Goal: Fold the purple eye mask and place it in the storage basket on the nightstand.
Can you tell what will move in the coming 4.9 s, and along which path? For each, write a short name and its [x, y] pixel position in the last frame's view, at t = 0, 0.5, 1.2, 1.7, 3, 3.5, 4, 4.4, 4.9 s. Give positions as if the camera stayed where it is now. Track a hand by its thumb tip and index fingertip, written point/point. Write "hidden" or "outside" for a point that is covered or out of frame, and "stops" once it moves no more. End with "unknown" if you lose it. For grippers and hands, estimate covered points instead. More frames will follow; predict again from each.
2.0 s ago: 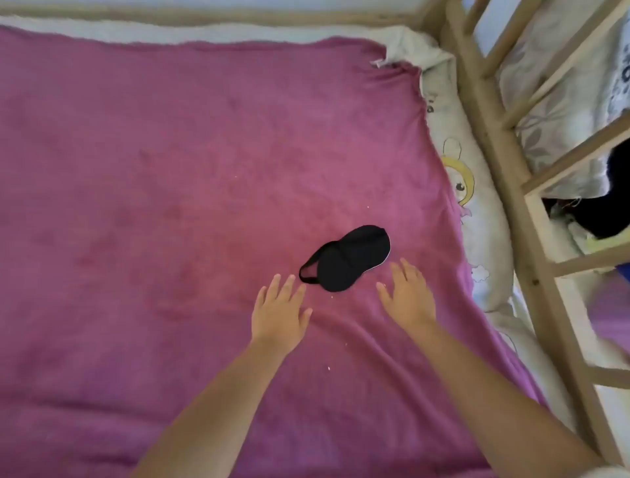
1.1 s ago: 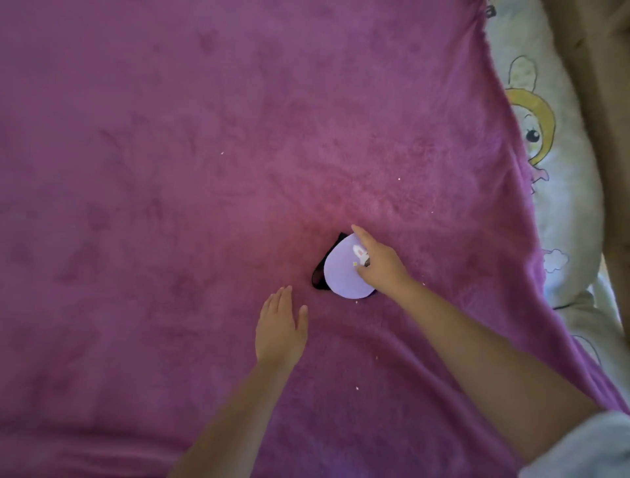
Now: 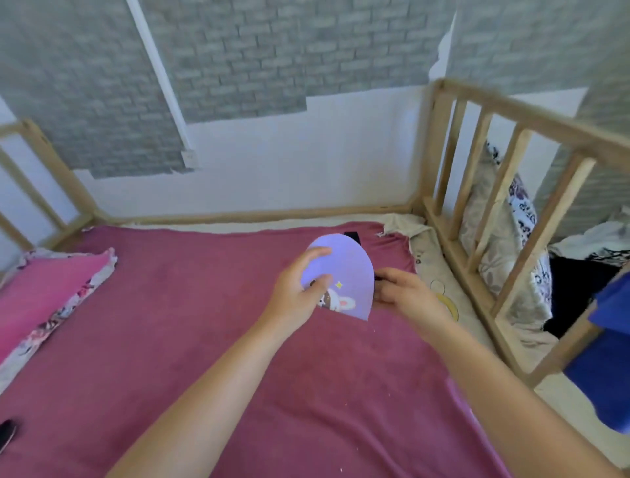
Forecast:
purple eye mask with black backing: [342, 275] [300, 281] [285, 274] [315, 300] [323, 296] [210, 397] outside hidden hidden
left hand: [326, 274]/[337, 251] [288, 273]/[307, 244] [264, 272]/[285, 251] [306, 299]/[331, 314] [316, 303]/[303, 285] [190, 411]/[178, 389] outside unknown
right hand: [373, 292]/[355, 284] [410, 236]/[406, 239] [360, 343]/[342, 346] [339, 280]/[340, 307] [346, 285]/[345, 261] [230, 357]/[220, 331] outside unknown

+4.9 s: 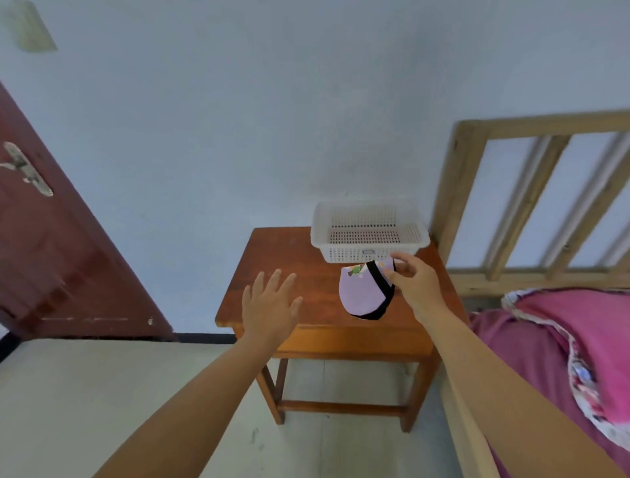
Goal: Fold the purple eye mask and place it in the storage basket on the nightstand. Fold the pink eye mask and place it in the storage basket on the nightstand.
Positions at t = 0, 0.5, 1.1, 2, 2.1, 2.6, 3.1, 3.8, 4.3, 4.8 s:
purple eye mask with black backing: [366, 290] [346, 223] [340, 235] [346, 234] [346, 234] hidden hidden hidden hidden hidden
left hand: [303, 292]/[293, 268] [313, 221]/[310, 210] [324, 224]/[316, 211] [481, 257]/[485, 243] [532, 293]/[541, 275] [595, 475]/[617, 466] outside outside outside outside
right hand: [385, 270]/[388, 254] [359, 214]/[364, 208] [352, 224]/[355, 225] [531, 279]/[548, 278] [605, 330]/outside outside outside outside outside outside

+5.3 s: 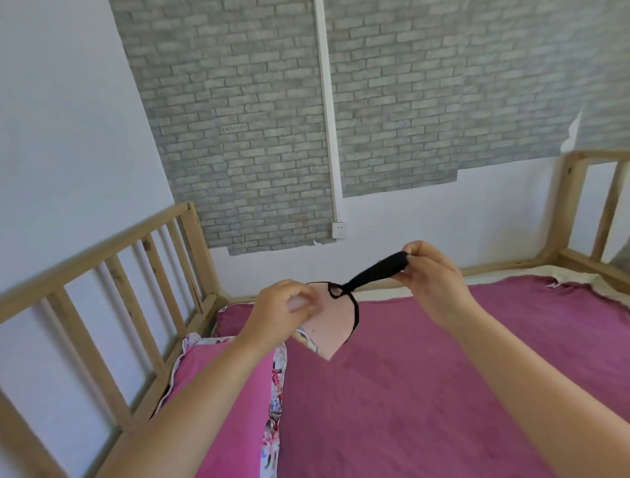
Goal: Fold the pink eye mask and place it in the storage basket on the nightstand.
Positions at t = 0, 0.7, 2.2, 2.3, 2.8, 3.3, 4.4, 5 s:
pink eye mask with black backing: [328, 318] [325, 365] [324, 353] [330, 366] [357, 415] [283, 439] hidden hidden
left hand: [321, 305]/[321, 299] [323, 344]/[324, 340] [322, 368]/[313, 360] [329, 379]/[316, 370] [343, 426]/[336, 403] [242, 446]/[242, 407] unknown
right hand: [402, 260]/[403, 263] [357, 328]/[342, 322] [356, 380]/[348, 368] [359, 386]/[352, 379] [365, 389]/[366, 390] [282, 407]/[269, 384] unknown

